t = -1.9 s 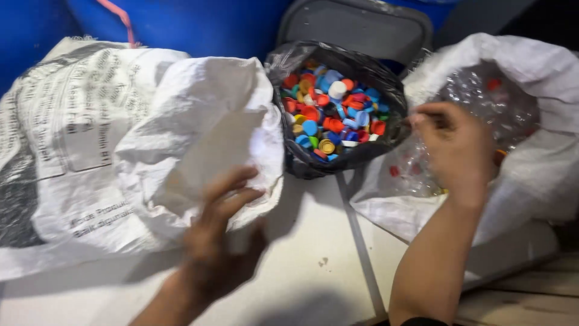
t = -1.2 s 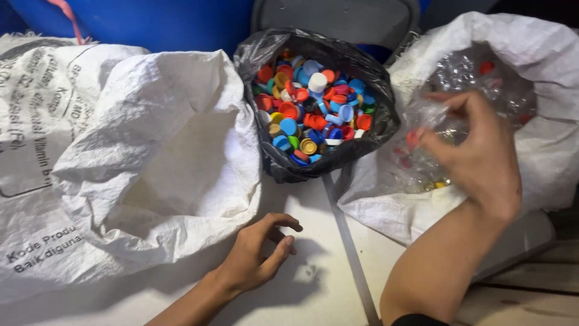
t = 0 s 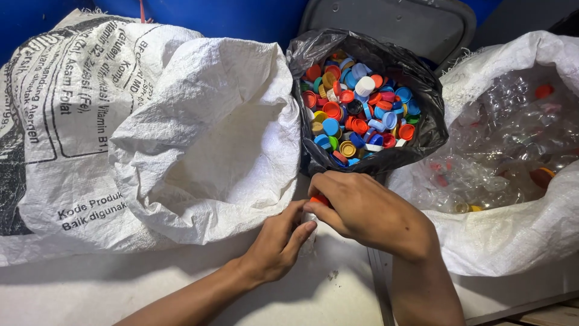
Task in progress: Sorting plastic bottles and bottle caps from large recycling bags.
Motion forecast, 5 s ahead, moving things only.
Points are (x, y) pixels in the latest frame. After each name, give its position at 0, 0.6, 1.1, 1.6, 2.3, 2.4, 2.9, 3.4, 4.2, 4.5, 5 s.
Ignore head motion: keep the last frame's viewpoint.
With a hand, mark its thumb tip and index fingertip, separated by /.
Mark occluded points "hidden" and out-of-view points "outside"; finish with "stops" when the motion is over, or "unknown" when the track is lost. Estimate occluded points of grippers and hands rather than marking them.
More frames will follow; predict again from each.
small crushed clear bottle with red ring: (308, 226) (313, 231) (313, 225) (281, 199) (234, 161) stops
crumpled clear plastic bottle: hidden hidden hidden hidden hidden hidden (514, 112) (286, 220) (266, 224) (267, 215) (260, 211)
left hand: (312, 224)/(313, 207) (309, 221)/(308, 229) (307, 220)/(316, 223) (313, 222)/(325, 226) (311, 218)/(323, 222) (311, 219)/(322, 222) (316, 225)/(325, 221) (316, 253)/(316, 208) (292, 234)/(308, 225) (287, 221)/(308, 230) (278, 207)/(298, 225)
right hand: (308, 210)/(322, 199) (355, 162)/(351, 128) (317, 230)/(305, 200) (322, 186)/(327, 119) (445, 172)/(453, 143) (449, 170)/(456, 149) (538, 138)/(569, 130) (298, 262)/(292, 228) (318, 216)/(318, 200) (302, 181)/(320, 187) (297, 176)/(313, 187)

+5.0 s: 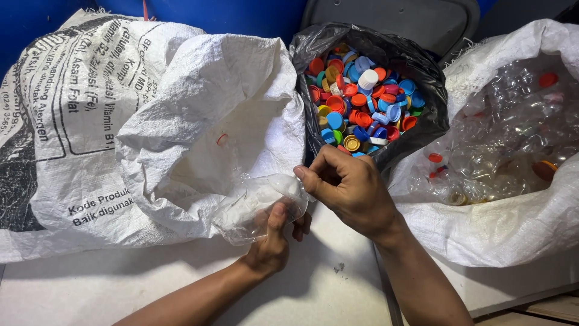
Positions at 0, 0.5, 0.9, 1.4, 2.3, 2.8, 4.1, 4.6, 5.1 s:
crumpled clear plastic bottle: (262, 208) (262, 201) (260, 203) (261, 200) (262, 199) (265, 193) (263, 193) (258, 195) (257, 193)
left hand: (280, 204)/(301, 222) (279, 200)/(303, 222) (276, 200)/(299, 219) (277, 196)/(300, 219) (280, 195)/(297, 221) (280, 192)/(298, 218) (278, 192)/(295, 220) (274, 191)/(291, 217) (271, 189)/(289, 216)
right hand: (299, 173)/(315, 184) (304, 160)/(314, 166) (304, 168)/(313, 172) (304, 159)/(307, 161) (305, 182)/(310, 174) (306, 182)/(314, 179) (301, 167)/(324, 191) (295, 174)/(317, 191) (295, 176)/(314, 184)

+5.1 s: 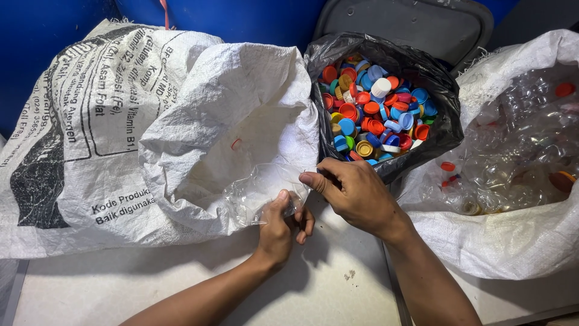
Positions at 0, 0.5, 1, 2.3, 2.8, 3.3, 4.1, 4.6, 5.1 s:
right hand: (304, 177)/(322, 185) (304, 177)/(320, 186) (303, 179)/(312, 181) (319, 181)/(312, 163) (308, 172)/(319, 179) (311, 176)/(312, 168) (309, 183)/(310, 162) (318, 191)/(310, 170) (317, 172)/(318, 162)

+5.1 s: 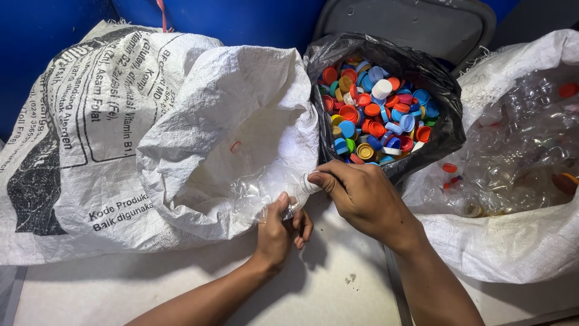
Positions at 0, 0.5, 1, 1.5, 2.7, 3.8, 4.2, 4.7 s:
crumpled clear plastic bottle: (271, 194) (270, 192) (248, 166) stops
white cap with blue label: (314, 181) (325, 173) (364, 125) stops
ribbed clear bottle with red ring: hidden hidden hidden hidden (334, 163) (330, 192) (330, 196) (330, 198)
red-orange bottle cap: hidden hidden hidden hidden (386, 165) (377, 164) (369, 169) (373, 167)
left hand: (281, 192)/(295, 222) (279, 191)/(297, 219) (299, 199)/(271, 162) (296, 196)/(260, 159) (329, 230)/(284, 167) (317, 210)/(323, 204) (303, 204)/(320, 201) (302, 206)/(321, 209)
right hand: (315, 177)/(315, 166) (337, 197)/(324, 189) (425, 135)/(432, 111) (458, 171)/(443, 155) (379, 166)/(383, 164) (370, 164)/(384, 161) (362, 180)/(374, 160) (358, 168)/(373, 162)

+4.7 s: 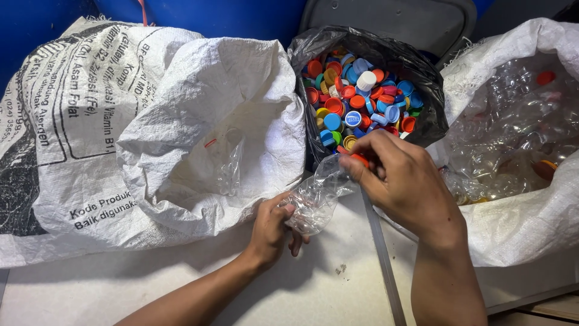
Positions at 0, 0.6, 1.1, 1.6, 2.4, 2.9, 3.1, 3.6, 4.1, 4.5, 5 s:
ribbed clear bottle with red ring: (318, 194) (319, 190) (347, 170) (236, 149) (218, 174) (218, 174) (218, 174) (218, 174) (218, 174) hidden hidden
red-orange bottle cap: (358, 161) (401, 79) hidden hidden hidden hidden hidden hidden hidden hidden hidden
large clear contoured bottle: hidden hidden hidden hidden hidden hidden (504, 145) (494, 144) (454, 136) (286, 191) (265, 188)
crimson soda bottle cap: hidden hidden hidden hidden hidden hidden hidden (436, 165) (459, 252) (413, 195) (373, 147)
left hand: (290, 202)/(310, 205) (283, 198)/(309, 206) (265, 195)/(291, 166) (297, 201)/(305, 207) (297, 208)/(276, 165) (299, 209)/(280, 166) (299, 208)/(281, 165) (299, 208)/(282, 166) (313, 226)/(298, 170) (312, 230)/(307, 192) (278, 213)/(268, 171)
right hand: (343, 162)/(359, 156) (416, 137)/(423, 89) (361, 185)/(362, 153) (242, 189)/(240, 134) (482, 125)/(506, 105) (516, 113)/(555, 96) (521, 130)/outside (528, 119)/(575, 107) (460, 158)/(510, 95) (330, 209)/(314, 162) (367, 152)/(360, 149)

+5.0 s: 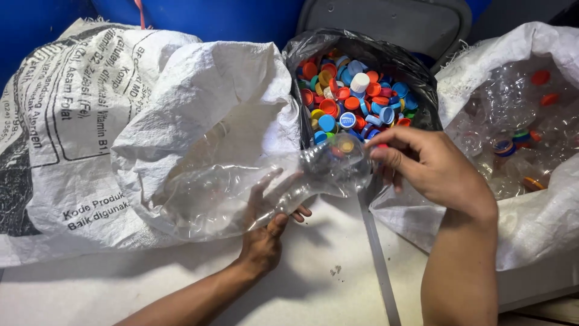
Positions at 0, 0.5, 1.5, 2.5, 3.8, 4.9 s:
large clear contoured bottle: (271, 188) (266, 187) (262, 185) (264, 187) (306, 146) hidden
crimson soda bottle cap: (381, 149) (373, 142) (370, 133) (378, 144) hidden hidden
left hand: (285, 213)/(274, 171) (286, 209)/(271, 168) (283, 211)/(269, 168) (280, 215)/(269, 170) (300, 205)/(271, 165) (297, 198)/(285, 169)
right hand: (374, 153)/(367, 151) (368, 126)/(365, 137) (365, 137)/(368, 129) (391, 132)/(377, 118) (390, 154)/(401, 132) (377, 173)/(377, 144)

